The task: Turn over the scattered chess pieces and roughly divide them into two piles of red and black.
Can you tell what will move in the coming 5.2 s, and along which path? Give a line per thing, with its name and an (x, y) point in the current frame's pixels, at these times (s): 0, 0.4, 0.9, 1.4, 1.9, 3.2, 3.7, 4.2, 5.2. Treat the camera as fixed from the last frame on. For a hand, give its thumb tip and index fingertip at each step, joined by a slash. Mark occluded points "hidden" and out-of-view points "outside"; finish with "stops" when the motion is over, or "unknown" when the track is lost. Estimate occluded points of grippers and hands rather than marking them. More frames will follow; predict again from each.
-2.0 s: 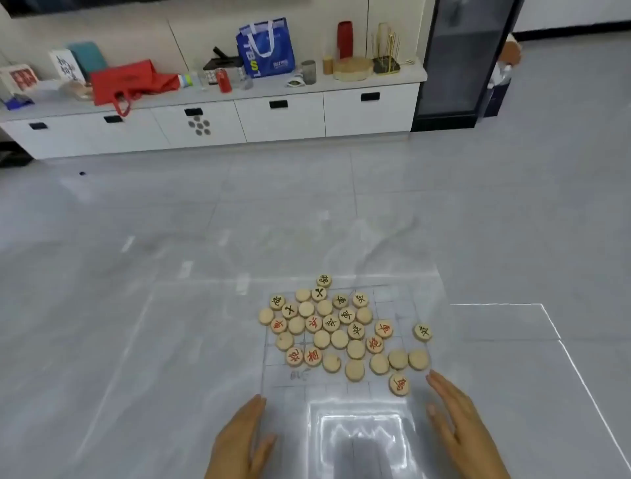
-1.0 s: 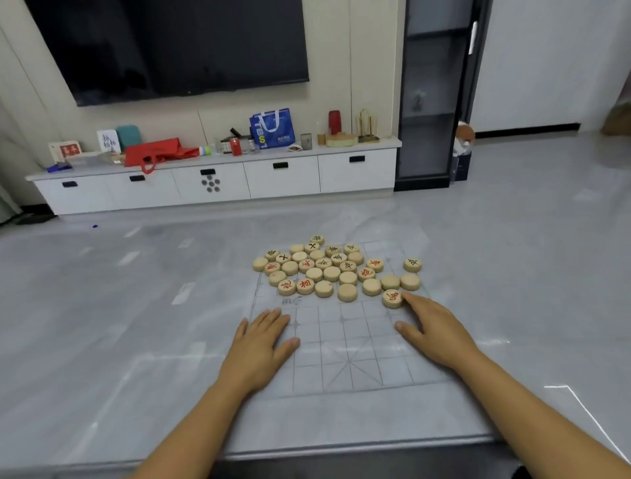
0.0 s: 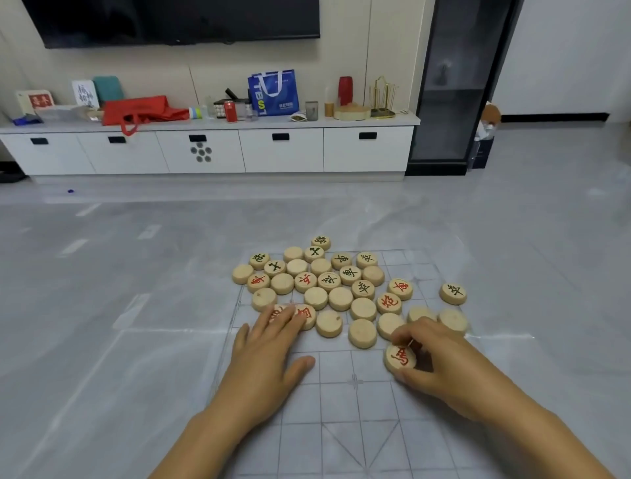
red horse chess piece: (399, 359) (396, 361) (404, 410) stops
red horse chess piece: (362, 333) (362, 333) (362, 333) (362, 333) (357, 365) (364, 401) stops
red soldier chess piece: (328, 323) (335, 322) (324, 351) (333, 370) (344, 392) (348, 457) stops
red elephant chess piece: (305, 316) (304, 321) (294, 329) (281, 340) stops
red cannon chess piece: (277, 313) (274, 326) (267, 328) (258, 330) stops
black cannon chess piece: (390, 325) (386, 330) (412, 340) (392, 356) stops
black elephant chess piece: (421, 316) (421, 316) (421, 316) (421, 316) (421, 316) (411, 318) (421, 322) (416, 338) (407, 333)
red soldier chess piece: (363, 309) (363, 309) (363, 309) (363, 309) (363, 309) (363, 309) (366, 310) (331, 344) (330, 417)
left hand: (316, 348)/(305, 297) (339, 360)/(345, 312) (328, 356)/(337, 330) (326, 362)/(352, 335) (340, 371)/(329, 326) (319, 343)/(328, 314) (370, 308)/(365, 290) (343, 344)/(339, 315) (344, 299)/(340, 285)
right hand: (389, 361)/(384, 335) (392, 342)/(372, 318) (400, 337)/(408, 335) (380, 334)/(367, 307) (353, 361)/(349, 345) (417, 321)/(414, 307) (416, 324)/(412, 308) (405, 335)/(408, 332) (415, 319)/(401, 325)

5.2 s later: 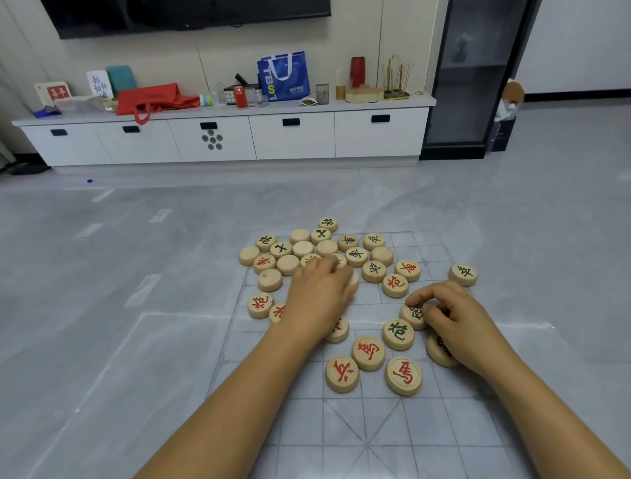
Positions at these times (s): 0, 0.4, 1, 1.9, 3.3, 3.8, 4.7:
black elephant chess piece: (414, 314) hidden hidden hidden (458, 394) stops
black general chess piece: (327, 224) (327, 224) (327, 224) (327, 224) (330, 263) (330, 276) (330, 276)
black advisor chess piece: (320, 235) (320, 235) (320, 235) (320, 235) (332, 282) (329, 296) (329, 296)
red soldier chess piece: (311, 263) (311, 263) (311, 263) (311, 263) (317, 322) (317, 341) (317, 341)
red soldier chess piece: (269, 279) (269, 279) (269, 279) (269, 279) (280, 342) (274, 364) (275, 362)
black soldier chess piece: (334, 264) (334, 264) (334, 264) (334, 264) (334, 348) (337, 368) (337, 368)
black chariot chess piece: (357, 256) (357, 256) (357, 256) (357, 256) (357, 328) (358, 343) (358, 343)
red cannon chess piece: (395, 284) (395, 284) (395, 284) (395, 284) (411, 359) (420, 376) (420, 376)
red chariot chess piece: (407, 270) (407, 270) (407, 270) (407, 270) (422, 334) hidden hidden
red elephant chess piece: hidden (349, 351) (360, 335) (363, 346) (375, 374) stops
red advisor chess piece: hidden hidden (314, 343) hidden (310, 380) stops
black elephant chess piece: (327, 248) (327, 248) (327, 248) (327, 248) (337, 305) (336, 320) (336, 320)
black soldier chess piece: (374, 271) (374, 271) (374, 271) (374, 271) (385, 335) (389, 354) (389, 354)
red soldier chess piece: (382, 256) (382, 256) (382, 256) (382, 256) (382, 256) (382, 256) (384, 327)
black soldier chess piece: (463, 275) (463, 275) (463, 275) (463, 275) hidden (408, 316) hidden
left hand: (350, 280)/(346, 266) (339, 350)/(351, 328) (312, 336)/(316, 315) (315, 342)/(326, 326) (326, 283)/(337, 262) (264, 340)/(257, 324) (284, 366)/(275, 342)
right hand: (422, 300)/(407, 305) (390, 299)/(379, 287) (349, 340)/(338, 314) (350, 347)/(341, 336) (343, 276)/(332, 259) (407, 309)/(409, 298) (391, 327)/(375, 316)

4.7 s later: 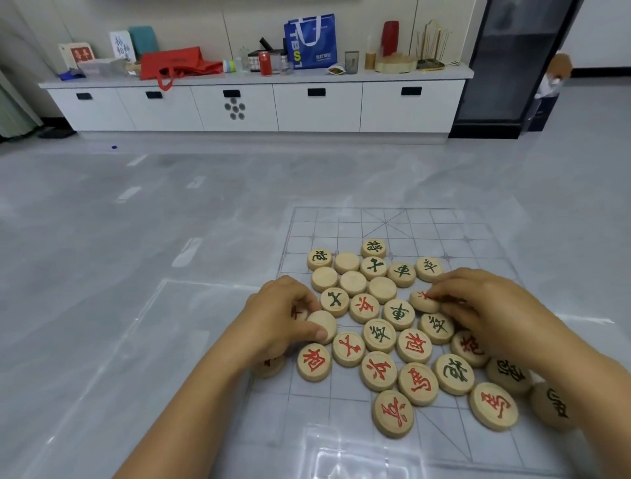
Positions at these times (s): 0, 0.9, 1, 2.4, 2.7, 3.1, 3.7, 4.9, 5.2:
red advisor chess piece: hidden hidden hidden hidden (253, 332) hidden hidden (238, 308) (238, 308)
black horse chess piece: (353, 282) (353, 282) (353, 282) (353, 282) (353, 282) (353, 282) (353, 282) (344, 288) (378, 278)
black soldier chess piece: (324, 278) hidden hidden (299, 300) (299, 287) stops
left hand: (330, 329)/(322, 307) (330, 284)/(341, 265) (317, 277)/(324, 277) (302, 286)/(309, 282) (276, 318)/(263, 303) (264, 295)/(257, 287) (267, 282)/(270, 272) (317, 269)/(322, 263) (322, 267)/(322, 249)
right hand: (437, 299)/(420, 288) (384, 290)/(369, 270) (378, 277)/(373, 269) (399, 302)/(390, 298) (394, 310)/(386, 294) (393, 309)/(385, 290) (393, 305)/(384, 289) (352, 282)/(349, 274) (383, 295)/(364, 265)

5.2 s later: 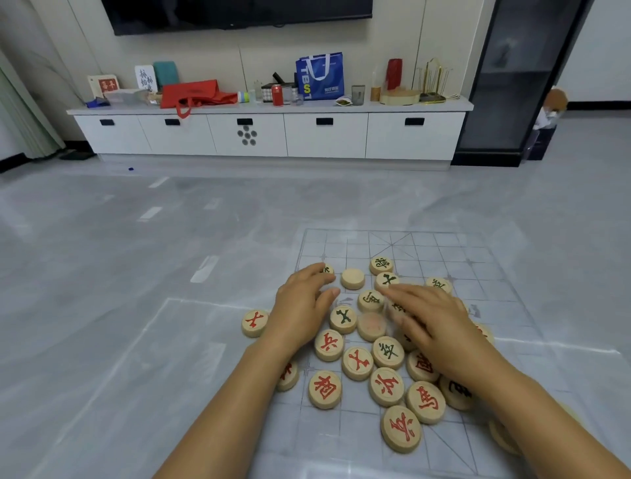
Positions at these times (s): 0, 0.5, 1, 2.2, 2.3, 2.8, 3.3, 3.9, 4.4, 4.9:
red horse chess piece: (498, 424) (498, 424) (498, 424) (462, 355) (461, 355) (426, 391) (417, 388) (407, 443) stops
red soldier chess piece: (401, 428) (401, 428) (401, 428) (401, 428) (401, 428) (394, 435) (380, 455) (343, 471) stops
red elephant chess piece: (325, 388) (325, 388) (325, 388) (325, 388) (325, 388) (337, 397) (350, 406) (302, 454) stops
red cannon chess piece: (287, 375) (287, 375) (287, 375) (322, 324) (323, 325) (324, 332) (324, 332) (320, 345) (317, 373) (312, 413)
black horse chess piece: hidden hidden (563, 421) (495, 346) (494, 347) (498, 351) stops
red general chess piece: (352, 278) (348, 274) (347, 263) stops
red advisor chess piece: (255, 322) (255, 322) hidden hidden (320, 300) stops
red soldier chess piece: (329, 345) (329, 345) (329, 345) (329, 345) (329, 345) (329, 345) (329, 345) (329, 345) (326, 353) (320, 366)
red chariot chess piece: hidden hidden (481, 336) (468, 308) stops
red elephant chess piece: (423, 365) (423, 365) (423, 365) (423, 365) (423, 365) (423, 365) (423, 365) (423, 365) (418, 325) (411, 335)
red advisor chess piece: (358, 362) (358, 362) (358, 362) (354, 346) (355, 348) (362, 358) (371, 372) (338, 428) stops
red soldier chess piece: (386, 386) (386, 386) (386, 386) (386, 386) (386, 386) (386, 386) (386, 386) (371, 382) (381, 406) (381, 406)
left hand: (334, 283)/(334, 267) (349, 267)/(349, 264) (308, 324)/(277, 279) (360, 342)/(333, 277) (352, 344)/(331, 289) (416, 442)/(387, 341) (394, 428)/(388, 329) (334, 371)/(325, 313) (361, 313)/(363, 293) (317, 315)/(327, 320)
right hand: (393, 310)/(374, 282) (424, 297)/(414, 278) (531, 330)/(520, 295) (472, 386)/(461, 287) (474, 379)/(457, 321) outside/(419, 350) (411, 408)/(390, 360) (380, 407)/(354, 360) (427, 356)/(419, 346) (413, 348)/(411, 365)

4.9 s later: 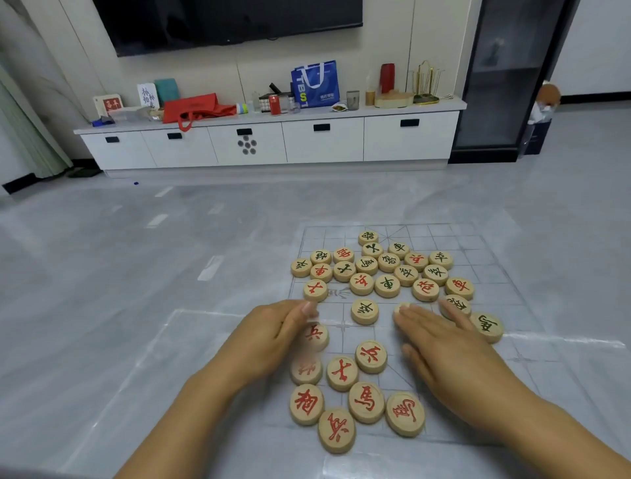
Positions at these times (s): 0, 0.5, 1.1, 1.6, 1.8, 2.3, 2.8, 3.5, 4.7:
red chariot chess piece: (321, 273) (321, 273) (322, 270) (336, 317) (335, 324) (332, 347) stops
red advisor chess piece: (315, 290) (322, 305) (361, 352) stops
red soldier chess piece: (362, 283) (362, 283) (362, 283) (362, 283) (364, 282) (321, 316) hidden hidden (350, 321)
red soldier chess piece: (314, 336) (306, 371) stops
black soldier chess piece: (365, 311) (365, 311) (365, 311) (365, 311) (365, 311) (365, 311) (365, 311) (367, 312) (356, 278)
red cannon chess piece: (425, 289) (425, 289) (406, 306) (407, 336) (408, 334) (413, 327) stops
red elephant chess piece: (403, 314) (392, 341) stops
red soldier chess piece: (416, 261) (416, 261) (416, 261) (416, 261) (416, 261) (416, 261) (416, 261) (416, 261) (408, 251)
left hand: (314, 299)/(325, 306) (323, 300)/(328, 287) (337, 286)/(332, 261) (355, 284)/(333, 314) (374, 283)/(374, 258) (330, 290)/(334, 287) (295, 332)/(302, 315) (388, 332)/(375, 294) (344, 262)/(346, 248)
right hand: (405, 326)/(407, 346) (423, 338)/(403, 291) (388, 327)/(401, 338) (418, 338)/(397, 304) (441, 339)/(391, 287) (435, 283)/(426, 257) (573, 384)/(509, 324) (422, 309)/(417, 275) (414, 239)/(409, 241)

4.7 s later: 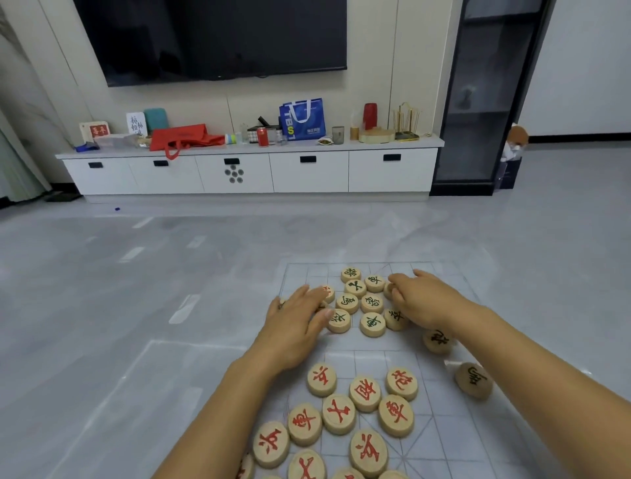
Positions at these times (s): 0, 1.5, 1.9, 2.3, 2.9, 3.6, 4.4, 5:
red horse chess piece: outside outside hidden hidden hidden (431, 343) stops
red horse chess piece: outside outside outside outside outside (392, 339) stops
red soldier chess piece: hidden hidden hidden hidden outside (374, 357) stops
red cannon chess piece: (251, 469) (251, 469) (251, 464) (251, 459) (251, 452) (291, 377) (319, 326) (322, 327)
black general chess piece: (350, 275) (350, 275) (347, 260) (343, 247) (366, 243) stops
black advisor chess piece: (355, 287) (355, 287) (355, 273) hidden hidden hidden hidden hidden
black cannon chess piece: (303, 300) (303, 300) (334, 272) (329, 257) (337, 249) stops
red general chess piece: (326, 293) (305, 383) stops
black advisor chess piece: (326, 317) (326, 317) (333, 300) (336, 282) stops
black soldier chess piece: (338, 320) (339, 326) (351, 308) (354, 288) (352, 281) stops
black chariot chess piece: (373, 324) (373, 324) (375, 319) (376, 295) (380, 305) hidden hidden hidden
black chariot chess piece: (375, 282) (375, 282) (374, 269) (363, 251) hidden hidden hidden hidden
black horse chess piece: (347, 302) (347, 302) (347, 286) (349, 270) stops
black elephant chess piece: (372, 303) (372, 303) (368, 284) hidden hidden hidden hidden hidden
black soldier chess piece: (427, 304) (427, 304) (412, 273) (407, 252) stops
red soldier chess piece: (391, 290) (407, 405) (407, 405) (407, 405) (424, 403) (438, 354) (450, 309) (450, 309)
left hand: (326, 306)/(328, 289) (303, 368)/(292, 308) (362, 318)/(330, 274) (360, 291)/(327, 255) outside/(333, 422) (380, 341)/(353, 284) (309, 328)/(298, 298) (318, 330)/(309, 296)
right hand: (396, 281)/(392, 281) (458, 368)/(474, 311) (383, 301)/(393, 270) (381, 269)/(389, 248) outside/(362, 416) (419, 315)/(430, 278) (462, 319)/(456, 294) (456, 317)/(453, 287)

